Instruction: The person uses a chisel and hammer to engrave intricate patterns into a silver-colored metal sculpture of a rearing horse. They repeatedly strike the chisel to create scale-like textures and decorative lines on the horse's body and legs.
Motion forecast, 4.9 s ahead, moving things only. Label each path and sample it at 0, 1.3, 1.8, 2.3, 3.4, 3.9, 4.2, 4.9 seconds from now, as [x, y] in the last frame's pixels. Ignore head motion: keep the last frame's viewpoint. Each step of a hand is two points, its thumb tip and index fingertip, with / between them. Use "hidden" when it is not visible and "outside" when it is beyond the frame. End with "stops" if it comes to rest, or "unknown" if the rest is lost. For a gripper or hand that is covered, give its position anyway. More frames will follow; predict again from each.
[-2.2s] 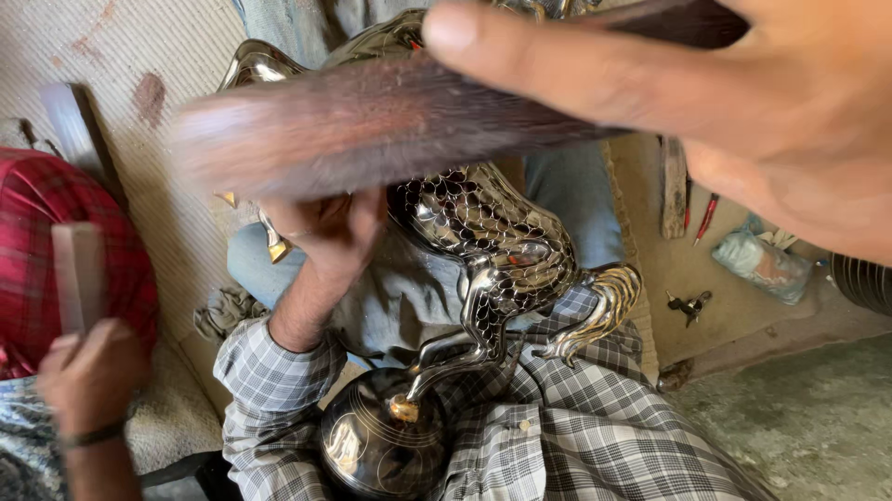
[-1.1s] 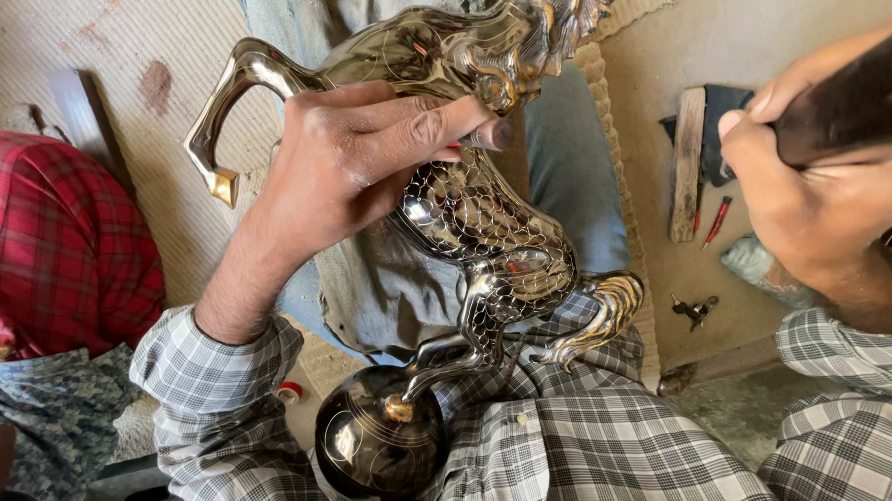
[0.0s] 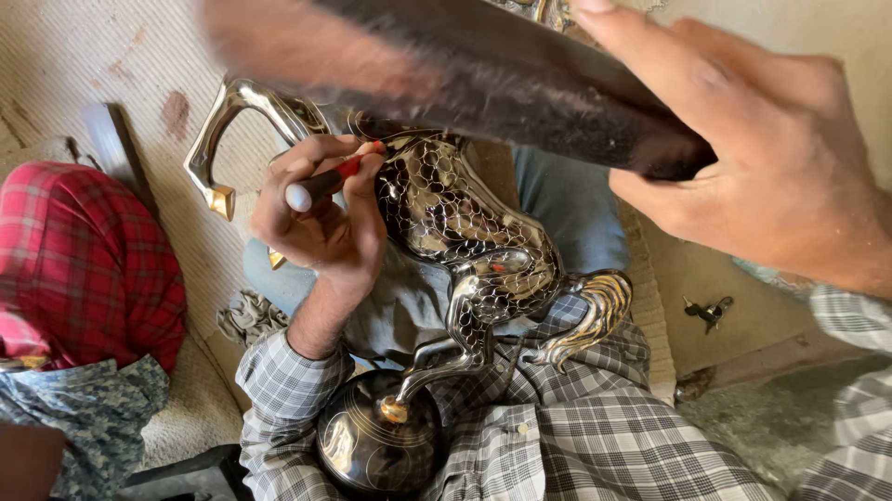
dark wooden mallet stick: [460, 77] [331, 235] [416, 226] [488, 104] [575, 91] [728, 134] [595, 136] [745, 68]
steel chisel with red tape: [334, 178] hidden [349, 171] hidden [406, 109] [446, 144] [450, 147] [412, 104]
left hand: [362, 166]/[296, 178] [370, 197]/[304, 215] [366, 192]/[286, 218] [362, 176]/[278, 208] [403, 143]/[408, 81] [412, 174]/[462, 114] [409, 176]/[462, 116] [409, 134]/[394, 83]
right hand: [610, 146]/[597, 28] [601, 111]/[471, 121] [603, 133]/[488, 119] [641, 108]/[514, 69] [606, 178]/[644, 68] [610, 172]/[683, 118] [607, 167]/[640, 112] [672, 148]/[793, 50]

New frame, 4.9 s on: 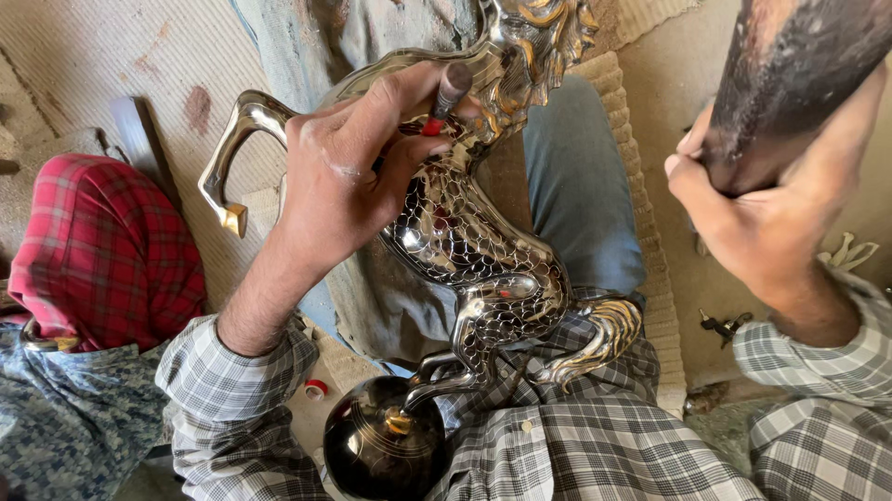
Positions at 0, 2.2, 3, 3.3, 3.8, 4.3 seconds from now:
silver metal rearing horse sculpture: [443, 220] [443, 220] [425, 212] [409, 232] [407, 231] [423, 204]
dark wooden mallet stick: [787, 84] [682, 130] [645, 190] stops
steel chisel with red tape: [443, 104] hidden [199, 247] [189, 210] [181, 343] [304, 405]
left hand: [437, 134]/[429, 83] outside [223, 236]/[181, 221] [213, 214]/[181, 196] [189, 339]/[181, 326] [298, 408]/[341, 369]
right hand: [697, 161]/[831, 69] [663, 167]/[711, 106] [583, 301]/[571, 278] [556, 350]/[548, 318] [598, 260]/[607, 183] [473, 28]/outside

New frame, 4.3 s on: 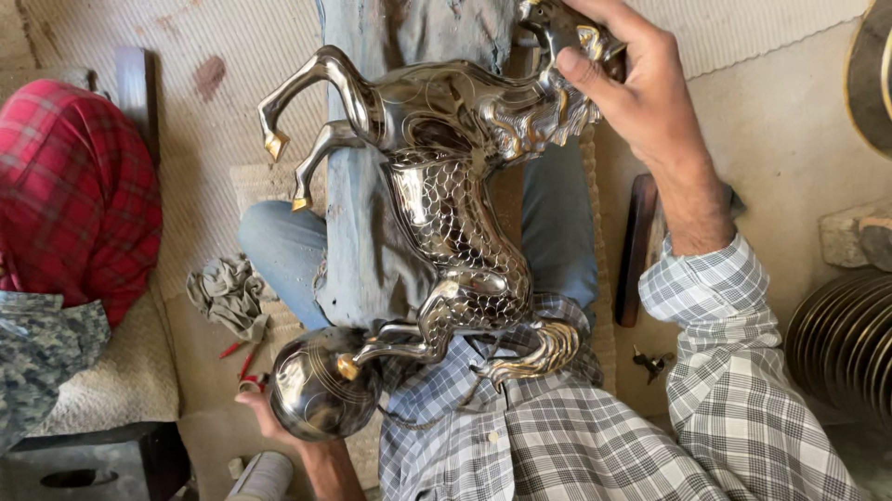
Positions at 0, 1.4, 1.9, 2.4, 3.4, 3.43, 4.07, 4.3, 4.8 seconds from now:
silver metal rearing horse sculpture: [439, 202] [417, 174] [405, 193] [400, 200] [393, 163] stops
steel chisel with red tape: [251, 385] hidden hidden hidden [266, 282] [269, 271] [301, 289] [268, 286] hidden
thin brown rope: [467, 397] [467, 397] [467, 397] [461, 370] [441, 284] [442, 283] [493, 258] [543, 233] [543, 233]
right hand: [556, 57]/[563, 4] [555, 334]/[611, 275] [508, 343]/[526, 303] [515, 368]/[506, 355] [596, 226]/[603, 228] [597, 220]/[603, 221] [601, 123]/[587, 117] [607, 220]/[613, 197] [585, 260]/[589, 242]

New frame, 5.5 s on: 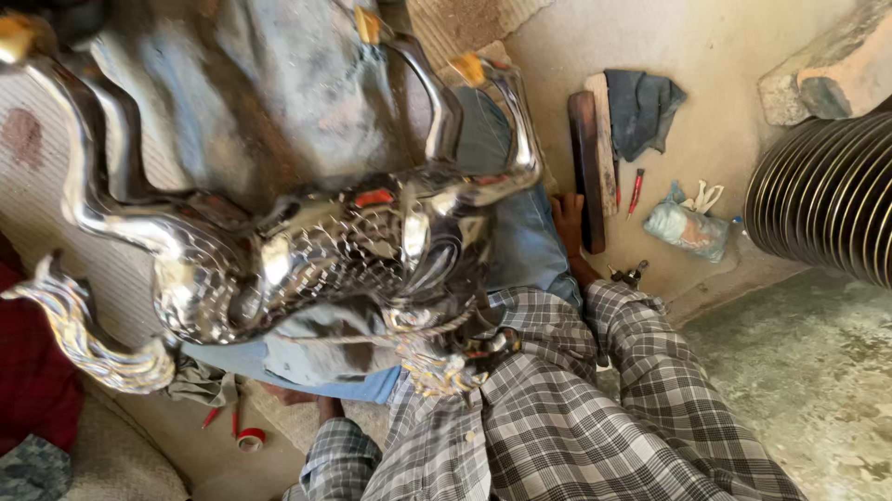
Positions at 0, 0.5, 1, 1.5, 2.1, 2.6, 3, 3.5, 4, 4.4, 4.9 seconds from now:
dark wooden mallet stick: [587, 173] [587, 173] [593, 202] [694, 226] [705, 215] [718, 194] [666, 207] [666, 204] [714, 171] [659, 231] [705, 228]
steel chisel with red tape: hidden [195, 397] [306, 255] [455, 170] [462, 182] [465, 190] [475, 214] [483, 193] [460, 189] [488, 209] [484, 219]
left hand: [256, 351]/[259, 344] [188, 378]/[176, 367] [336, 264]/[294, 240] [446, 191]/[462, 146] [418, 195]/[477, 147] [438, 215]/[477, 160] [421, 209]/[486, 192] [426, 228]/[482, 171] [415, 208]/[461, 166] [423, 203]/[482, 189] [428, 231]/[499, 196]
right hand: [540, 199]/[538, 182] [578, 215]/[598, 183] [597, 197]/[605, 165] [534, 254]/[574, 203] [553, 270]/[602, 218] [551, 264]/[614, 207] [547, 268]/[590, 225] [551, 268]/[603, 216] [584, 234]/[611, 189] [513, 272]/[568, 234] [543, 309]/[625, 257]

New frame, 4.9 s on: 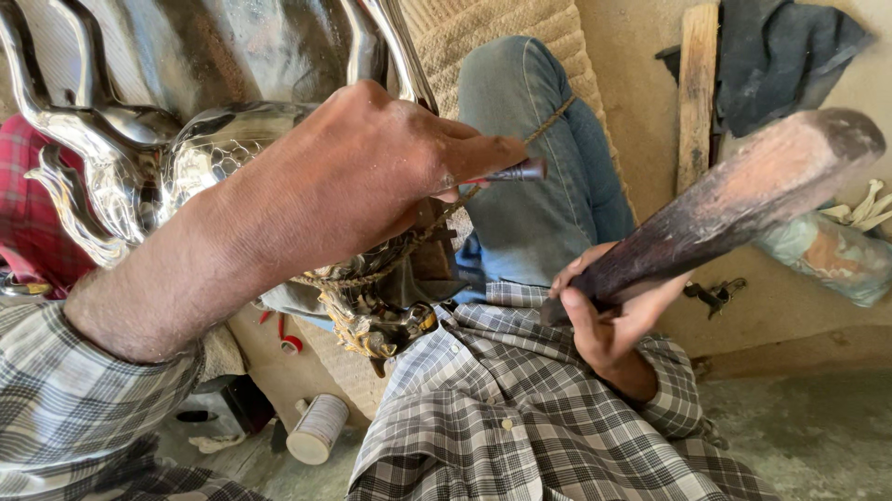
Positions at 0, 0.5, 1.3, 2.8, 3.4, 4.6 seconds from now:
dark wooden mallet stick: [711, 216] [602, 220] [586, 230] [717, 170] [655, 129] [530, 157]
steel chisel with red tape: [499, 174] [507, 196] [494, 211] [501, 138] [503, 133] hidden
left hand: [436, 181]/[520, 149] [448, 161]/[531, 176] [440, 201]/[525, 198] [422, 147]/[509, 105] [430, 147]/[499, 102] [389, 173]/[386, 135]
right hand: [575, 286]/[692, 242] [545, 292]/[605, 234] [529, 293]/[587, 255] [587, 242]/[711, 190] [599, 217]/[686, 143] [668, 169]/[658, 143]

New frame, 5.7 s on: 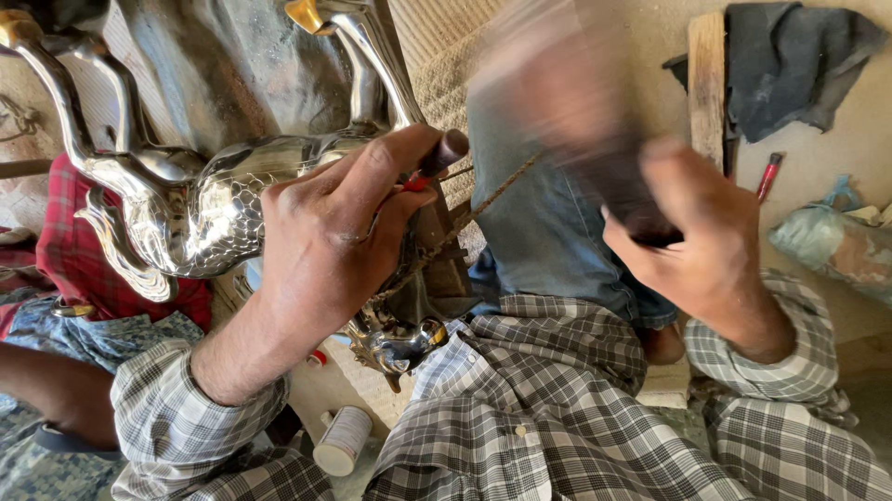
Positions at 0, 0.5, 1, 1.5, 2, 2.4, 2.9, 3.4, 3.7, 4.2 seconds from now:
dark wooden mallet stick: [592, 125] [582, 153] [649, 177] [579, 247] [657, 181] [503, 183] [448, 251] [467, 166] [503, 174] [587, 167]
steel chisel with red tape: [435, 161] [459, 160] [479, 196] [484, 244] [354, 168] [302, 222] hidden hidden hidden [482, 157]
left hand: [423, 181]/[428, 135] [434, 190]/[462, 132] [446, 213]/[498, 183] [424, 235]/[503, 236] [378, 171]/[353, 145] [363, 210]/[282, 213] [376, 217]/[333, 211] [364, 215]/[329, 205] [369, 196]/[347, 179] [426, 171]/[480, 135]
right hand: [599, 209]/[632, 171] [610, 227]/[634, 147] [596, 252]/[651, 188] [566, 266]/[624, 249] [608, 224]/[692, 179] [609, 171]/[588, 187] [603, 220]/[509, 234] [653, 186]/[611, 150] [659, 181]/[587, 162] [595, 220]/[632, 159]

